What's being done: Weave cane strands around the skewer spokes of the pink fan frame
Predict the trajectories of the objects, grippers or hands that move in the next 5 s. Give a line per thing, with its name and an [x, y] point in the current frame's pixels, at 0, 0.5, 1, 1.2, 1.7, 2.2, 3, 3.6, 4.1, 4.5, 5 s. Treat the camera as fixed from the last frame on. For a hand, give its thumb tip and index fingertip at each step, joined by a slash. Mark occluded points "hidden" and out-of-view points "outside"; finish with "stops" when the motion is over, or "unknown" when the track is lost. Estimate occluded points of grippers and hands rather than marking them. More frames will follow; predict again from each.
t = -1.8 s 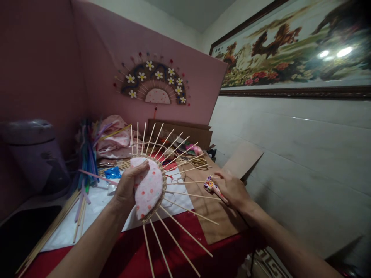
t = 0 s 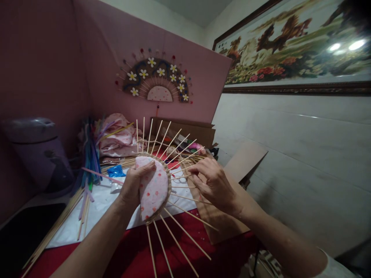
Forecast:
right hand: [195, 175]/[190, 175] [194, 175]/[192, 178] [193, 176]/[191, 178] [193, 177]/[190, 178] [193, 177]/[191, 179] [192, 176]/[191, 180] [193, 176]/[192, 180] [192, 177]/[193, 180] [193, 176]/[193, 180] [193, 176]/[191, 177] [221, 158]/[216, 153]

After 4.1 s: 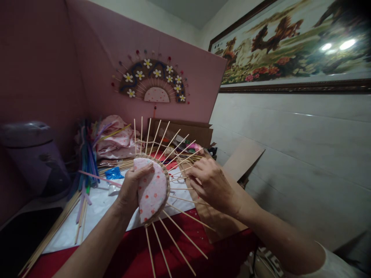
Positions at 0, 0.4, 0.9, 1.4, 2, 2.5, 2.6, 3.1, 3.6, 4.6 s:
pink fan frame with skewer spokes: [154, 188] [153, 189] [150, 186] stops
left hand: [154, 167]/[153, 168] [154, 167]/[152, 168] [148, 165]/[149, 165] [145, 165]/[146, 163] [144, 164]/[146, 163] [145, 164]/[146, 163] [144, 164]/[145, 162] [144, 163]/[144, 162] [145, 163]/[146, 163] [143, 163]/[143, 161]
right hand: [190, 176]/[190, 180] [191, 176]/[189, 177] [218, 157]/[213, 153] [190, 185]/[187, 175] [216, 166]/[213, 166] [222, 167]/[220, 165] [221, 169]/[218, 168] [199, 189]/[197, 187] [189, 198]/[184, 195] [194, 191]/[192, 189]

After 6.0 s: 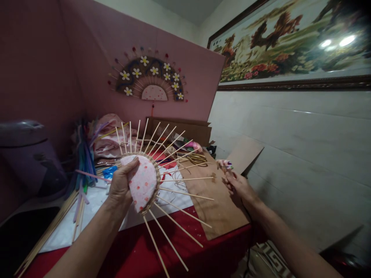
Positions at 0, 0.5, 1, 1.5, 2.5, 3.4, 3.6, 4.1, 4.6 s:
floral hot glue gun: [227, 168] [219, 177] [203, 173] [209, 172] [212, 176] [207, 181] stops
left hand: [141, 162]/[140, 160] [147, 162]/[145, 163] stops
right hand: [225, 172]/[225, 176] [212, 195]/[208, 192] [197, 186]/[205, 190] [202, 184]/[203, 186] [206, 188]/[205, 189] [198, 193]/[203, 196] [198, 193]/[199, 191] [197, 194]/[199, 193] [197, 195]/[199, 198]

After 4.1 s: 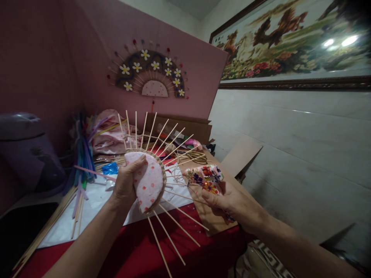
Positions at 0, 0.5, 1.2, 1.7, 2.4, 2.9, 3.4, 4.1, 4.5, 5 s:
floral hot glue gun: [209, 178] [208, 178] [209, 178] [209, 178] [209, 178] [208, 177] [211, 176] [215, 180] [216, 181] [219, 184]
left hand: [147, 158]/[146, 159] [147, 158]/[146, 159] [148, 158]/[145, 159] [148, 159]/[145, 159] [147, 159]/[145, 159] [148, 159]/[146, 159] [147, 159]/[145, 159] [144, 158]/[143, 158] [144, 157]/[143, 156] [141, 156]/[139, 156]
right hand: [199, 191]/[201, 190] [199, 192]/[200, 195] [198, 192]/[198, 190] [200, 192]/[200, 193] [199, 193]/[200, 194] [200, 192]/[201, 195] [203, 189]/[206, 196] unknown

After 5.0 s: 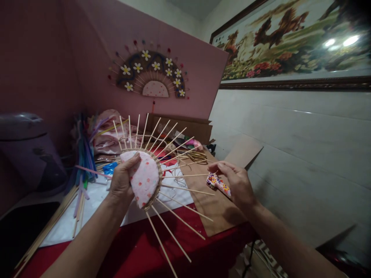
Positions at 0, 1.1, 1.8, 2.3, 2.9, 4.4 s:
left hand: [141, 156]/[139, 155] [146, 159]/[146, 159] stops
right hand: [216, 164]/[209, 169] [190, 186]/[190, 178] [185, 190]/[187, 184] stops

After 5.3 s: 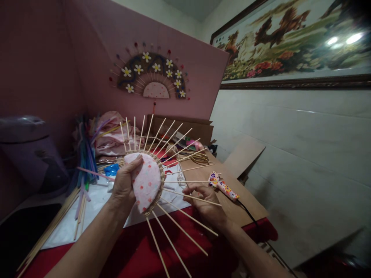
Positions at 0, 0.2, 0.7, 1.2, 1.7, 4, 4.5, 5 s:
pink fan frame with skewer spokes: [149, 182] [148, 181] [145, 180] stops
left hand: [144, 159]/[145, 159] [143, 159]/[143, 157] [141, 158]/[140, 157] [137, 157]/[136, 156] stops

